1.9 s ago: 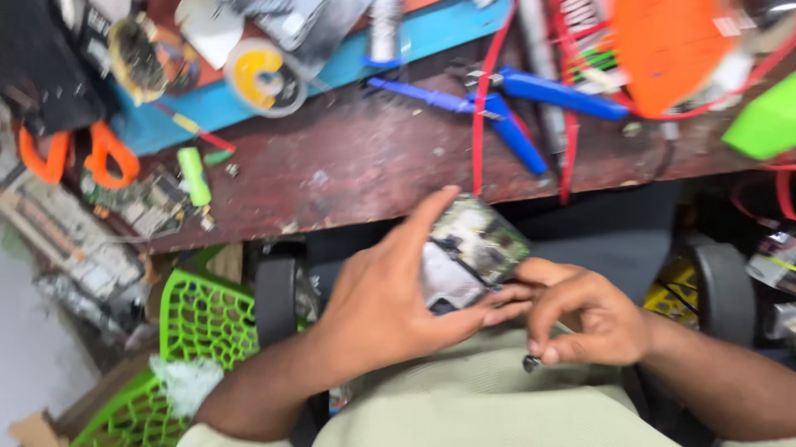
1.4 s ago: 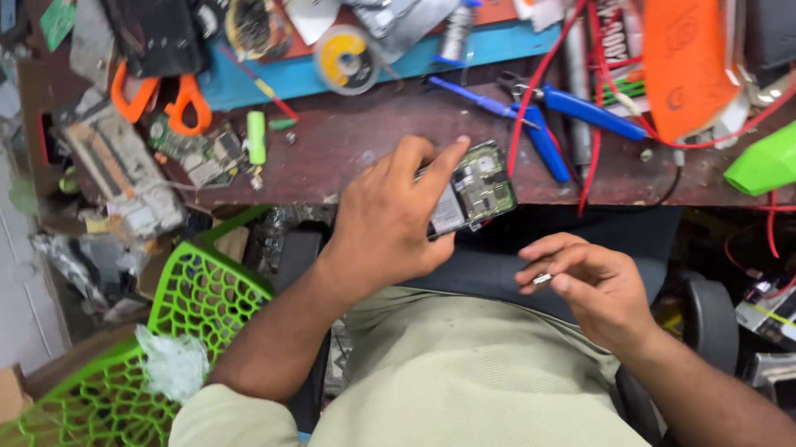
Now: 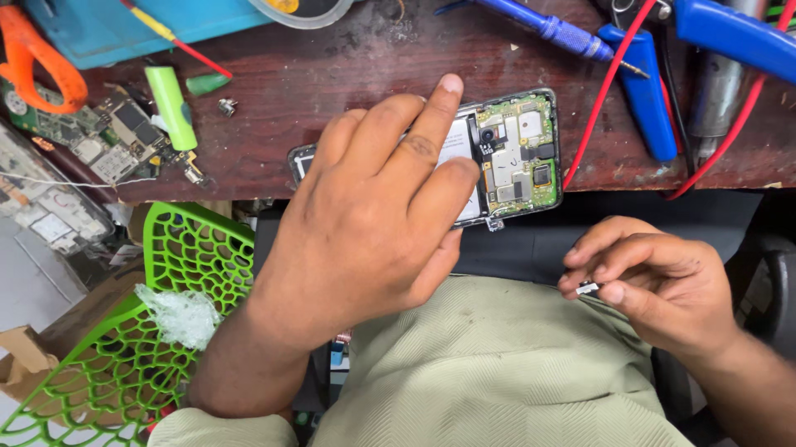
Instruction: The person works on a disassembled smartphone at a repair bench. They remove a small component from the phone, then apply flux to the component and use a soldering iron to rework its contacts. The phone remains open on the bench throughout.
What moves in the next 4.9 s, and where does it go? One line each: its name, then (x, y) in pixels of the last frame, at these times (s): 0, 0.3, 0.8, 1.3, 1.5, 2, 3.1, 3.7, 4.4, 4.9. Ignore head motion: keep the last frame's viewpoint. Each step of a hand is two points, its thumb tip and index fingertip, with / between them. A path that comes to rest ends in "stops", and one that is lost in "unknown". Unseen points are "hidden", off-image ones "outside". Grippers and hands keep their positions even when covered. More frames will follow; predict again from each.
opened smartphone with exposed battery: (425, 166) (424, 163) (426, 167) (428, 172) (428, 173) (424, 154) (417, 136) stops
small silver camera module: (587, 288) (582, 289) (585, 288) (585, 287) (585, 287) (592, 290) hidden (572, 336) (583, 351) (585, 350)
left hand: (449, 221)/(454, 171) (450, 191)/(444, 167) (456, 186)/(445, 169) (459, 186)/(444, 175) (458, 186)/(443, 176) (463, 175)/(463, 150) (589, 333)/(584, 289) (600, 347)/(591, 315) (600, 364)/(593, 325) (603, 367)/(598, 327)
right hand: (608, 287)/(599, 280) (603, 290)/(595, 281) (606, 289)/(597, 279) (607, 290)/(600, 281) (608, 291)/(601, 283) (615, 291)/(606, 283) (595, 314)/(576, 310) (582, 339)/(571, 322) (596, 356)/(590, 333) (594, 356)/(594, 339)

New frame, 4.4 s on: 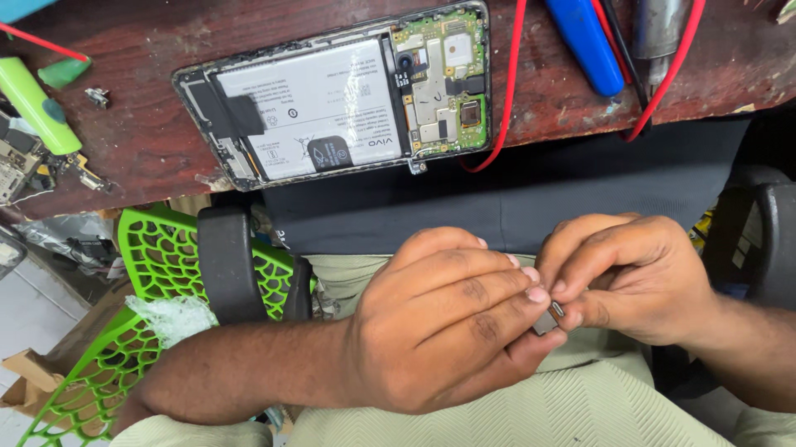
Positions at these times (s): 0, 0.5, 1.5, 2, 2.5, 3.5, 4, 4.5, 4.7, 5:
small silver camera module: (547, 319) (549, 318) (505, 416) (493, 394) (505, 385) outside outside outside outside outside
left hand: (557, 334)/(541, 293) (561, 336)/(545, 294) outside outside outside outside outside outside outside outside
right hand: (569, 320)/(561, 297) (566, 321)/(565, 303) (539, 394)/(505, 343) (518, 355)/(495, 325) (528, 337)/(513, 321) outside outside outside outside outside

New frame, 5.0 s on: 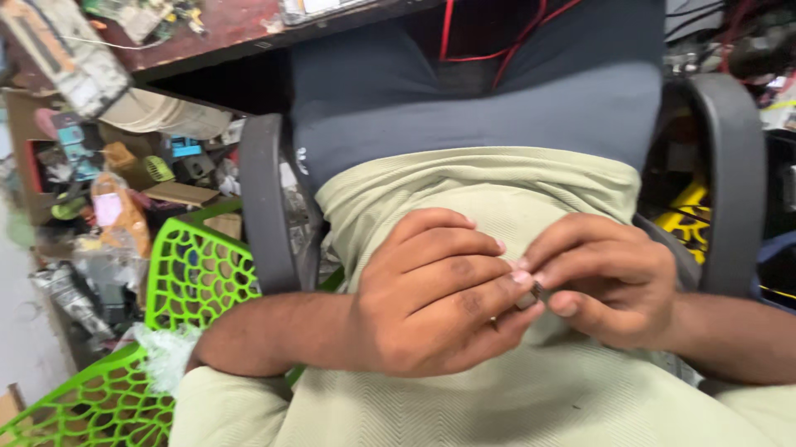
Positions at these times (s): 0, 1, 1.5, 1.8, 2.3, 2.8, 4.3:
small silver camera module: (527, 298) (530, 278) (529, 278) (529, 275) (523, 271) (501, 230) (485, 222)
left hand: (538, 302)/(524, 282) (521, 269)/(517, 262) (512, 273)/(513, 260) (512, 270)/(514, 256) (513, 264)/(509, 254) (506, 246)/(496, 226) (499, 232)/(494, 221)
right hand: (555, 302)/(542, 279) (546, 276)/(544, 277) (545, 277)/(540, 277) (555, 265)/(535, 272) (535, 264)/(531, 266) (508, 226)/(504, 235) (491, 217)/(487, 217)

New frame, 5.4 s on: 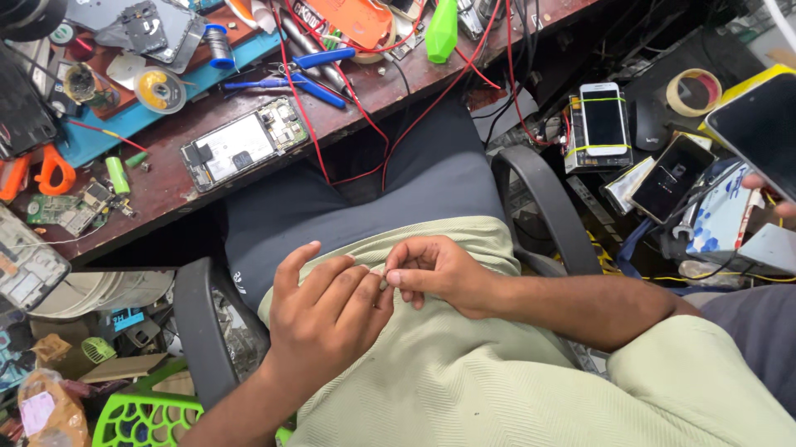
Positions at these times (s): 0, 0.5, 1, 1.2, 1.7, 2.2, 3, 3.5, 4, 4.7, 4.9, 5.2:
small silver camera module: (383, 281) (389, 274) (390, 271) (389, 270) (393, 268) (392, 267) (394, 266) (394, 266) (396, 267) (395, 265) (396, 264) (399, 259)
right hand: (393, 277)/(392, 279) (400, 265)/(399, 272) (402, 265)/(403, 269) (403, 266)/(402, 268) (409, 259)/(407, 263) (409, 259)/(407, 264) (410, 258)/(410, 263) (411, 257)/(410, 262) (412, 257)/(411, 263) (410, 255)/(410, 261) (410, 254)/(411, 260) (413, 245)/(413, 256)

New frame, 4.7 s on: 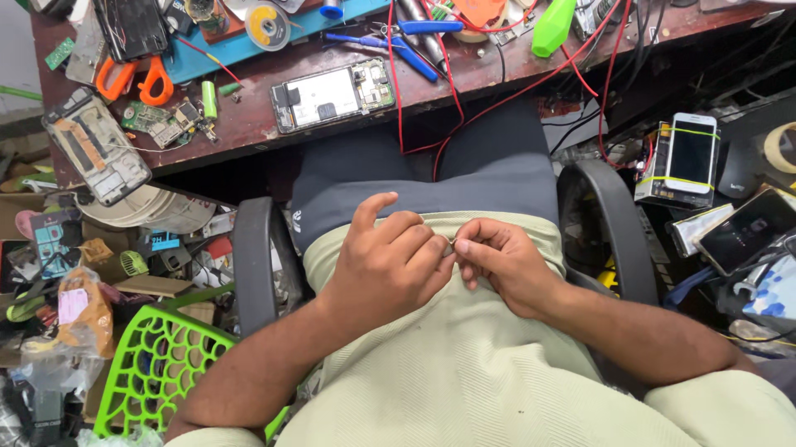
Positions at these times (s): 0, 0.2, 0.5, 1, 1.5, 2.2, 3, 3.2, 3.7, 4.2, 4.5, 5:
small silver camera module: (449, 248) (451, 247) (455, 244) (455, 241) (452, 244) (453, 252) (455, 234) (454, 235) (442, 228) (434, 217) stops
left hand: (447, 252)/(435, 247) (451, 255)/(437, 245) (455, 256)/(441, 241) (453, 253)/(439, 241) (450, 253)/(440, 245) (453, 255)/(443, 248) (451, 240)/(437, 228) (451, 239)/(439, 229) (445, 233)/(433, 224) (437, 225)/(425, 216) stops
right hand: (462, 243)/(461, 249) (462, 241)/(462, 248) (467, 234)/(464, 244) (470, 234)/(467, 241) (468, 238)/(464, 242) (463, 245)/(463, 250) (484, 235)/(480, 234) (491, 226)/(479, 237) (513, 207)/(472, 230) (489, 226)/(461, 234) (486, 232)/(476, 244) (535, 220)/(510, 210)

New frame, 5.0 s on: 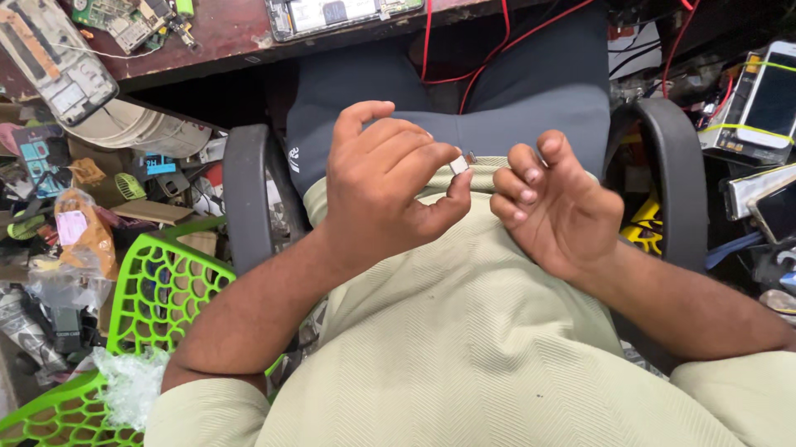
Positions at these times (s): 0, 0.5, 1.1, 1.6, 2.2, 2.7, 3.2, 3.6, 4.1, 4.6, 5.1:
opened smartphone with exposed battery: (342, 12) (342, 12) (342, 12) (342, 12) outside outside outside stops
small silver camera module: (460, 164) (460, 157) (453, 150) outside outside outside outside outside outside outside (436, 5)
left hand: (462, 171)/(451, 160) (465, 165)/(451, 154) (459, 156)/(447, 146) outside outside outside outside outside outside outside outside
right hand: (585, 174)/(555, 158) (535, 206)/(549, 168) (517, 189)/(529, 155) (506, 73)/(508, 61) outside (368, 6)/outside outside outside outside (459, 25)/outside (462, 48)/(459, 27)

